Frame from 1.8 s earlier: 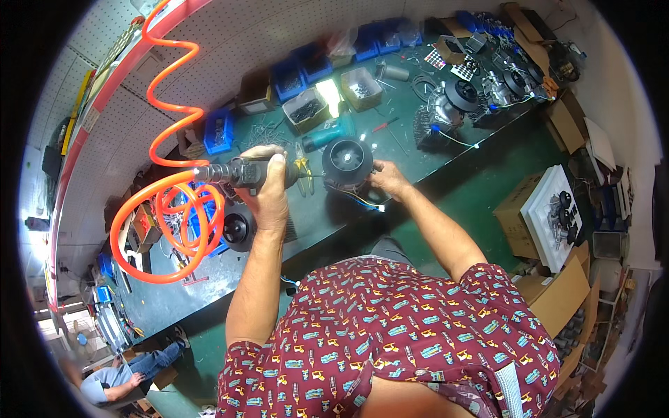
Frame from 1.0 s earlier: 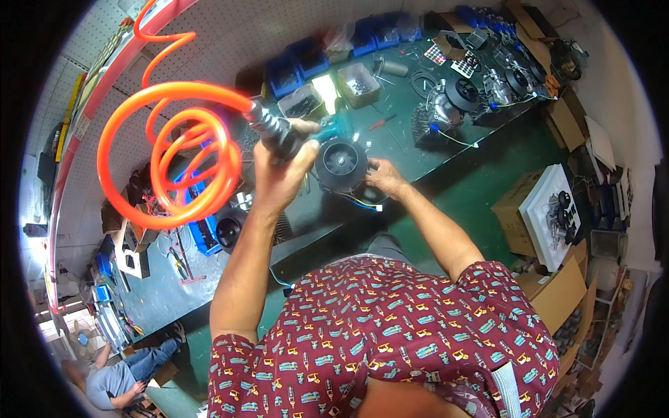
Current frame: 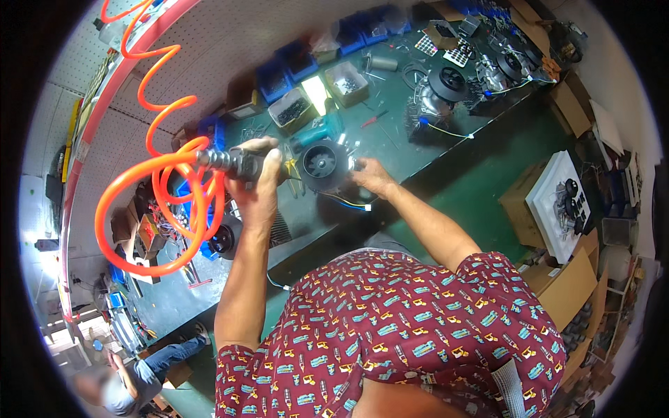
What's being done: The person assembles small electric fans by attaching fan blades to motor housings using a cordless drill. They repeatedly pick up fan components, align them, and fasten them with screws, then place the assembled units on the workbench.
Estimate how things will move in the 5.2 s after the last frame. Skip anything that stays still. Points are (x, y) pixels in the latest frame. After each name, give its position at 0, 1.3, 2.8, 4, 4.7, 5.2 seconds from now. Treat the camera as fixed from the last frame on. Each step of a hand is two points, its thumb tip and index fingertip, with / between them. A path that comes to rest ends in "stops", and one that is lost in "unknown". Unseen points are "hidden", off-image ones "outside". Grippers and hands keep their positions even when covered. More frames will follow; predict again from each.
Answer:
black pneumatic screwdriver with orange coiled hose: (251, 167) (303, 185) (249, 139) (265, 119) (173, 190) (179, 220)
left hand: (276, 153)/(266, 145) (340, 177)/(330, 170) (260, 130)/(248, 126) (304, 111)/(294, 105) (196, 172)/(185, 162) (193, 205)/(185, 198)
right hand: (345, 175)/(347, 172) (343, 175)/(345, 172) (344, 194)/(350, 170) (344, 187)/(347, 173) (366, 175)/(373, 164) (304, 243)/(311, 226)

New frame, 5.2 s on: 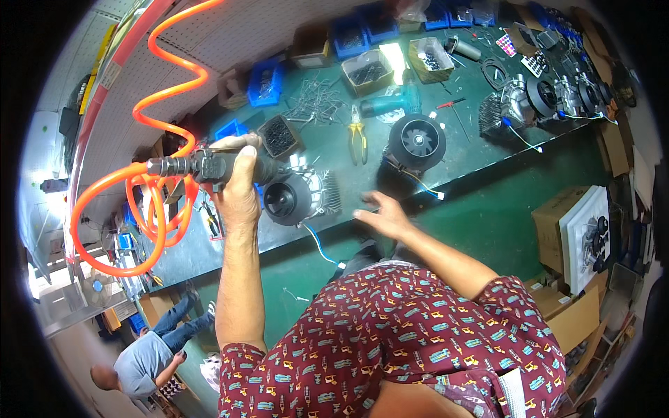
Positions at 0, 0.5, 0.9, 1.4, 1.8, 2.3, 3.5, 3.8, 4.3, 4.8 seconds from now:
black pneumatic screwdriver with orange coiled hose: (225, 167) (249, 160) (251, 158) (180, 232) (210, 252) (219, 235) (240, 262) (248, 251) (202, 284) (192, 279)
left hand: (249, 151)/(238, 140) (284, 150)/(271, 142) (288, 149)/(276, 144) (199, 208)/(182, 197) (223, 235)/(211, 228) (246, 225)/(234, 210) (265, 249)/(249, 233) (271, 237)/(257, 226) (222, 279)/(209, 261) (184, 286)/(182, 276)
right hand: (357, 215)/(364, 198) (314, 206)/(320, 171) (315, 206)/(322, 171) (320, 200)/(324, 166) (322, 198)/(323, 165) (321, 199)/(323, 166) (318, 198)/(322, 167) (316, 198)/(320, 168) (342, 178)/(337, 152) (291, 138)/(289, 137)

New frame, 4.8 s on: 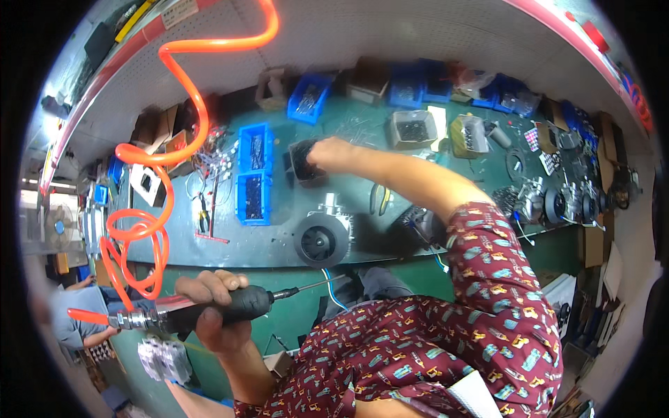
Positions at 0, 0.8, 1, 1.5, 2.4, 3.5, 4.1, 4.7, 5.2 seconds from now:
black pneumatic screwdriver with orange coiled hose: (219, 308) (207, 309) (192, 294) (211, 316) (285, 283) (317, 274) (317, 283) (303, 294) (157, 236)
left hand: (212, 317)/(203, 298) (213, 312)/(202, 293) (203, 298)/(196, 275) (231, 319)/(222, 294) (317, 282)/(310, 264) (354, 276)/(349, 270) (356, 280)/(350, 274) (341, 288)/(334, 268) (153, 222)/(151, 206)
right hand: (321, 165)/(319, 163) (308, 144)/(308, 139) (362, 162)/(361, 153) (351, 248)/(355, 236) (322, 247)/(358, 219) (317, 245)/(350, 218) (314, 248)/(346, 220) (317, 251)/(349, 223) (380, 206)/(381, 194)

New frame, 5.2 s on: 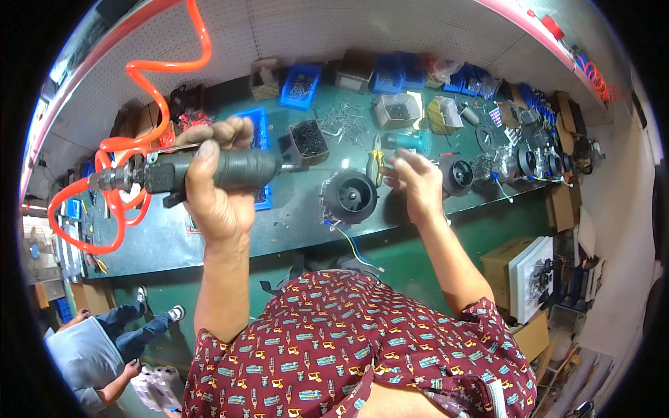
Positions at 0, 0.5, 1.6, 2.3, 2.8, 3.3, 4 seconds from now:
black pneumatic screwdriver with orange coiled hose: (209, 170) (193, 165) (264, 116) (332, 133) (349, 144) (351, 145) (298, 56)
small black screws: hidden (346, 150) (333, 171) hidden hidden hidden hidden
left hand: (209, 151)/(208, 134) (185, 145)/(184, 137) (295, 113)/(294, 107) (355, 148)/(355, 136) (370, 157)/(367, 144) (373, 156)/(371, 148) (334, 63)/(333, 52)
right hand: (398, 163)/(394, 155) (356, 141)/(354, 140) (333, 169)/(333, 173) (375, 167)/(374, 154) (349, 217)/(368, 184) stops

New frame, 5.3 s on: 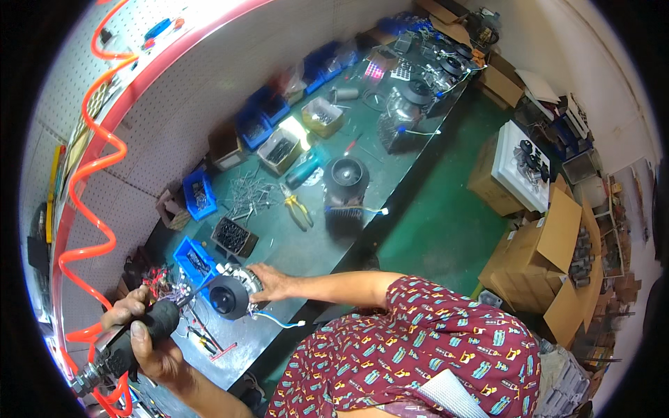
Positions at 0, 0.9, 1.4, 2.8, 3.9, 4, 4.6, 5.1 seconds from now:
black pneumatic screwdriver with orange coiled hose: (138, 340) (281, 160) (364, 81) (352, 152) stops
metal motor housing with black fan: (346, 188) (346, 188) (346, 188) (343, 194) (198, 344) (199, 344) (202, 347) (214, 337)
metal motor housing with black fan: (235, 292) (263, 270) (276, 246) hidden hidden hidden hidden hidden
small black screws: hidden hidden (437, 129) (438, 138) (393, 189) (396, 188) (415, 155) (429, 131)
left hand: (138, 328)/(123, 307) (261, 149)/(246, 126) (373, 93)/(366, 92) (328, 190)/(322, 196) (177, 357)/(185, 359) (178, 356)/(185, 358) (178, 358)/(187, 359) (172, 336)/(160, 362)
right hand: (253, 300)/(246, 266) (306, 285)/(296, 281) (430, 130)/(429, 128) (430, 141)/(431, 142) (389, 189)/(389, 190) (392, 190)/(392, 191) (388, 188)/(388, 187) (421, 132)/(423, 129)

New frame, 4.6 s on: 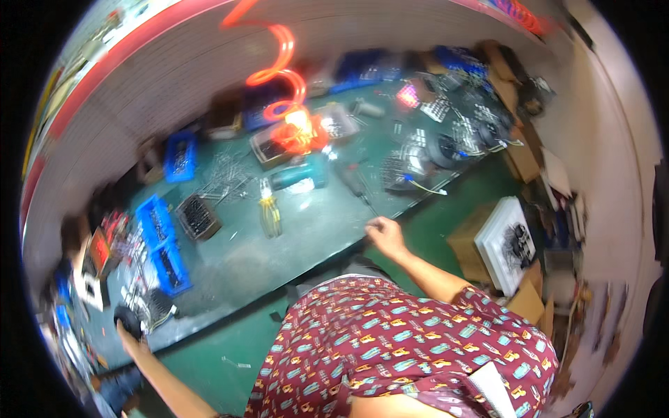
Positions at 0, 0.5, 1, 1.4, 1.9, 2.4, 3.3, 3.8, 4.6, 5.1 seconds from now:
metal motor housing with black fan: (141, 311) (156, 307) (207, 287) (228, 289) (228, 286) (222, 302) (124, 314) stops
metal motor housing with black fan: (422, 159) (422, 159) (422, 159) (422, 159) (422, 159) (422, 159) (422, 159) (422, 159) (405, 143) (409, 143)
small black screws: (411, 206) (436, 186) (445, 186) (453, 182) (414, 195) (367, 210) (377, 246) (421, 178) hidden hidden
left hand: (117, 317)/(125, 318) (115, 296)/(100, 316) (181, 288)/(158, 306) (209, 289)/(197, 322) (214, 286)/(221, 318) (208, 318)/(213, 310) (108, 304)/(103, 304) (228, 203)/(220, 191) (380, 166)/(371, 161) (382, 171)/(373, 165)
right hand: (370, 228)/(370, 226) (427, 184)/(430, 181) (437, 183)/(438, 181) (445, 180)/(447, 177) (408, 211)/(408, 209) (360, 210)/(359, 208) (369, 246)/(373, 243) (414, 177)/(421, 171) (409, 167)/(413, 163) (416, 169)/(420, 167)

